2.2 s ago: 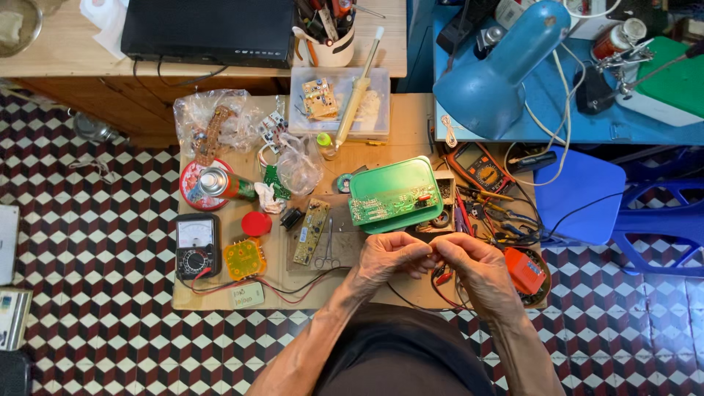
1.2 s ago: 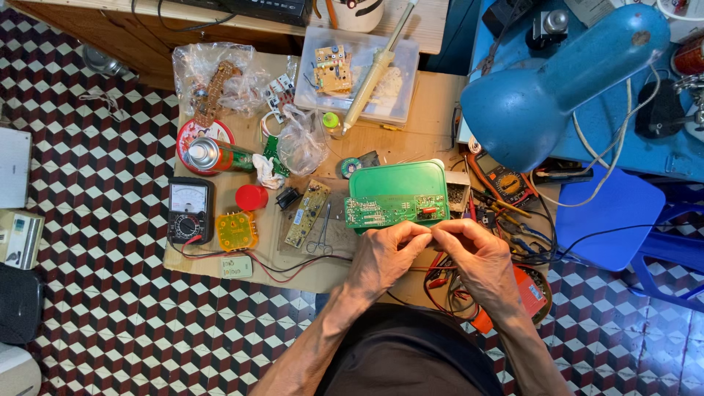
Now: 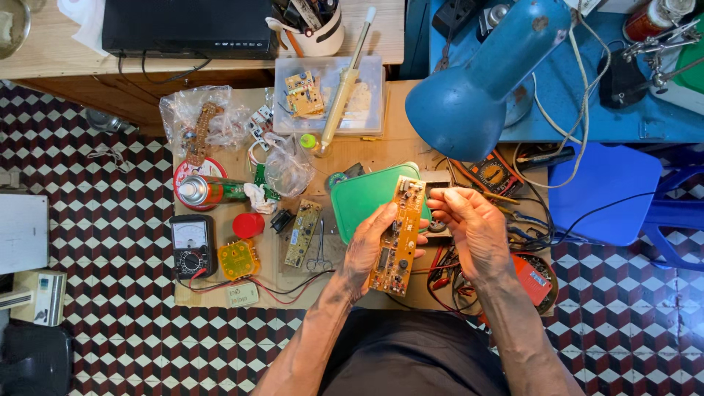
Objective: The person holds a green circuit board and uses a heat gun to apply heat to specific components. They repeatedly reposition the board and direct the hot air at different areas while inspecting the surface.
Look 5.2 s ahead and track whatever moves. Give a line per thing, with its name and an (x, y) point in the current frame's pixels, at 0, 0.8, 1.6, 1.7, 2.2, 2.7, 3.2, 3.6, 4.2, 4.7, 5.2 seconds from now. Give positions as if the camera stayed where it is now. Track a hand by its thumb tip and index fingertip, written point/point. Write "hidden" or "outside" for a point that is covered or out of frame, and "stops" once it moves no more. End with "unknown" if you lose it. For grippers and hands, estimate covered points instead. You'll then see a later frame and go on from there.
long green and brown circuit board: (398, 235) (400, 238) (396, 239) (396, 238) (391, 236) (398, 241) (395, 244) (393, 244) (403, 242) (407, 215) (414, 208)
left hand: (389, 205)/(413, 202) (392, 208)/(405, 192) (397, 200)/(396, 180) (396, 199)/(396, 179) (393, 198)/(396, 181) (409, 204)/(410, 189) (407, 206)/(406, 192) (406, 208)/(404, 195) (404, 210)/(409, 190) (425, 231)/(398, 177) (419, 225)/(404, 192)
right hand: (454, 195)/(444, 192) (443, 199)/(432, 197) (433, 206)/(424, 201) (430, 208)/(423, 203) (426, 210)/(417, 206) (441, 185)/(433, 184) (437, 191)/(429, 191) (436, 193)/(429, 194) (443, 187)/(436, 187) (448, 186)/(441, 184) (463, 183)/(456, 177)

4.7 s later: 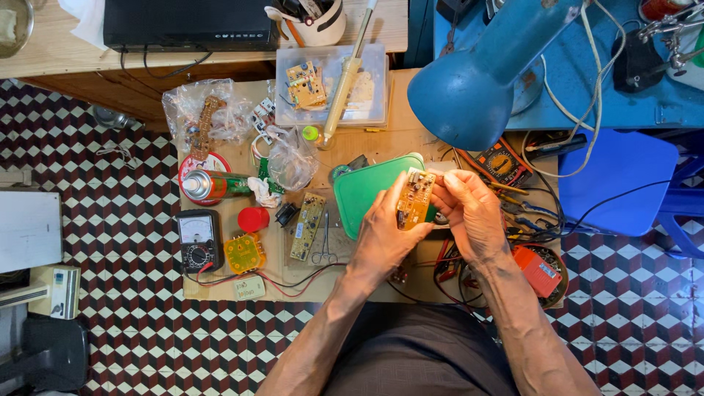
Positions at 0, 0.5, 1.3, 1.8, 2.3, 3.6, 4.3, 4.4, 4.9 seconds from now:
long green and brown circuit board: (411, 209) (417, 202) (410, 220) (411, 224) (410, 223) (409, 202) (410, 199) (410, 200) (420, 196)
left hand: (429, 225)/(402, 171) (423, 219)/(408, 185) (402, 203)/(419, 182) (402, 202)/(422, 182) (402, 200)/(423, 182) (424, 219)/(400, 171) (422, 217)/(402, 164) (421, 217)/(401, 164) (429, 215)/(409, 163)
right hand: (454, 179)/(446, 177) (468, 175)/(462, 170) (436, 180)/(433, 173) (431, 177)/(432, 172) (427, 180)/(429, 176) (433, 180)/(434, 177) (429, 186)/(429, 181) (428, 185)/(429, 181) (433, 183)/(436, 178)

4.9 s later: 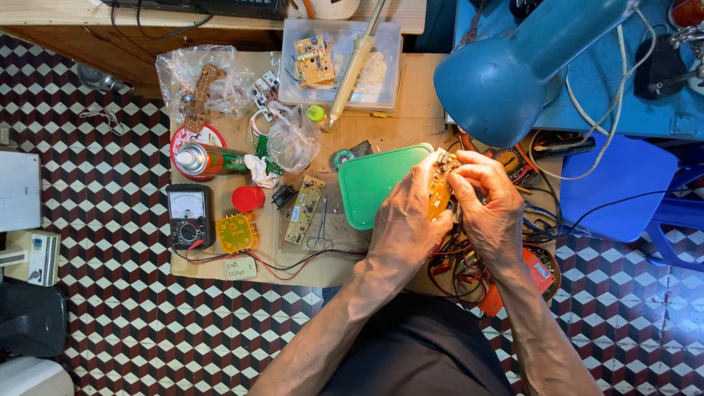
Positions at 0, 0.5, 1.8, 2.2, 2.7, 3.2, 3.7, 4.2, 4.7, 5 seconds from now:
long green and brown circuit board: (439, 190) (442, 190) (441, 191) (442, 189) (438, 193) (440, 189) (424, 206) (433, 207) (438, 202) (437, 203)
left hand: (447, 211)/(432, 155) (448, 212)/(434, 153) (454, 205)/(433, 152) (455, 206)/(434, 154) (455, 202)/(439, 169) (453, 202)/(443, 168) (417, 181)/(435, 164) (430, 172)/(453, 158) (437, 159)/(462, 152) (431, 165)/(447, 156)
right hand: (453, 178)/(457, 172) (458, 178)/(460, 174) (455, 179)/(458, 174) (461, 178)/(460, 174) (464, 181)/(456, 169) (471, 176)/(465, 162) (454, 178)/(459, 146) (457, 171)/(470, 150) (461, 174)/(462, 150) (456, 174)/(459, 155)

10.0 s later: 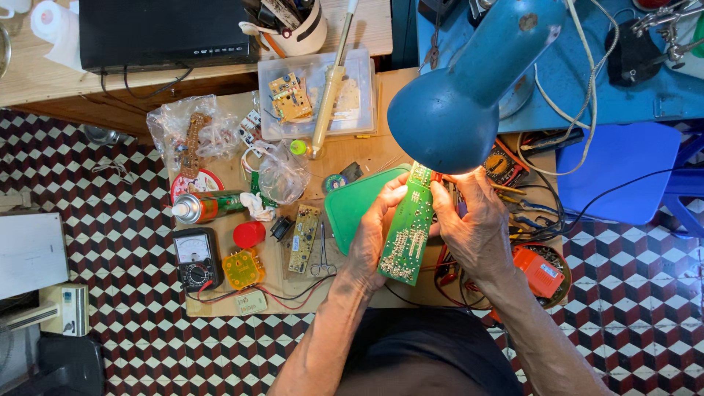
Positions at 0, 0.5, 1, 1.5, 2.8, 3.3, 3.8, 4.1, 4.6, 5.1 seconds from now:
long green and brown circuit board: (408, 224) (414, 224) (415, 225) (416, 225) (403, 230) (400, 217) (394, 213) (393, 212) (388, 220) (387, 223)
orange soldering gun: (539, 273) (539, 273) (539, 273) (539, 273) (539, 273) (539, 273) (537, 278) (537, 277) (542, 279) (676, 333)
left hand: (400, 186)/(421, 171) (405, 187)/(417, 173) (405, 190)/(417, 176) (406, 193)/(416, 178) (396, 200)/(412, 187) (394, 177)/(407, 167) (388, 175)/(416, 174) (388, 176)/(417, 173) (382, 184)/(415, 176) (379, 194)/(404, 178)
right hand: (434, 190)/(436, 170) (430, 190)/(430, 172) (429, 193)/(424, 173) (430, 193)/(429, 172) (474, 204)/(471, 186) (531, 249)/(533, 241) (510, 300)/(510, 302) (501, 294)/(512, 299) (519, 293)/(523, 300) (601, 343)/(629, 342)

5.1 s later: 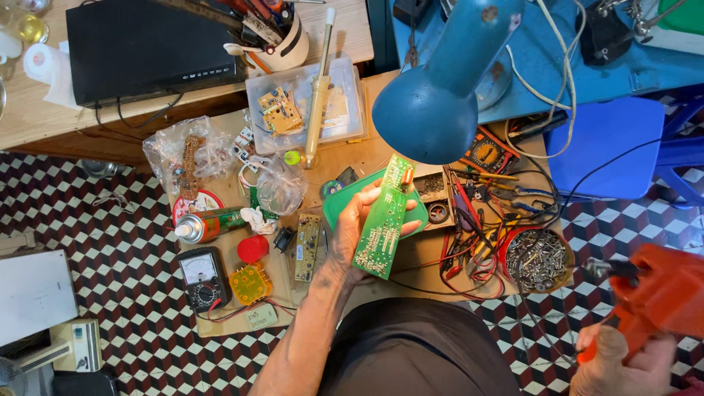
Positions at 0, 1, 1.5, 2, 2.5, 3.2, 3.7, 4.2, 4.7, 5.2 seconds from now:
long green and brown circuit board: (384, 218) (373, 225) (372, 226) (373, 228) (374, 224) (384, 219) (391, 216) (392, 214) (393, 214) (396, 217)
orange soldering gun: (667, 291) (472, 205) (467, 202) (464, 202) (468, 203) (486, 220) (484, 230) (481, 221) (476, 219) (492, 229)
left hand: (374, 191)/(396, 174) (363, 201)/(380, 185) (362, 201)/(379, 188) (364, 201)/(381, 188) (365, 199)/(384, 185) (375, 193)/(394, 180) (381, 191)/(397, 178) stops
right hand: (601, 312)/(629, 309) (447, 240)/(448, 221) (443, 232)/(441, 221) (441, 226)/(442, 225) (442, 226)/(447, 230) (457, 238)/(464, 228) (445, 254)/(446, 239) (445, 252)/(437, 240) (445, 248)/(442, 234) (452, 250)/(476, 223)

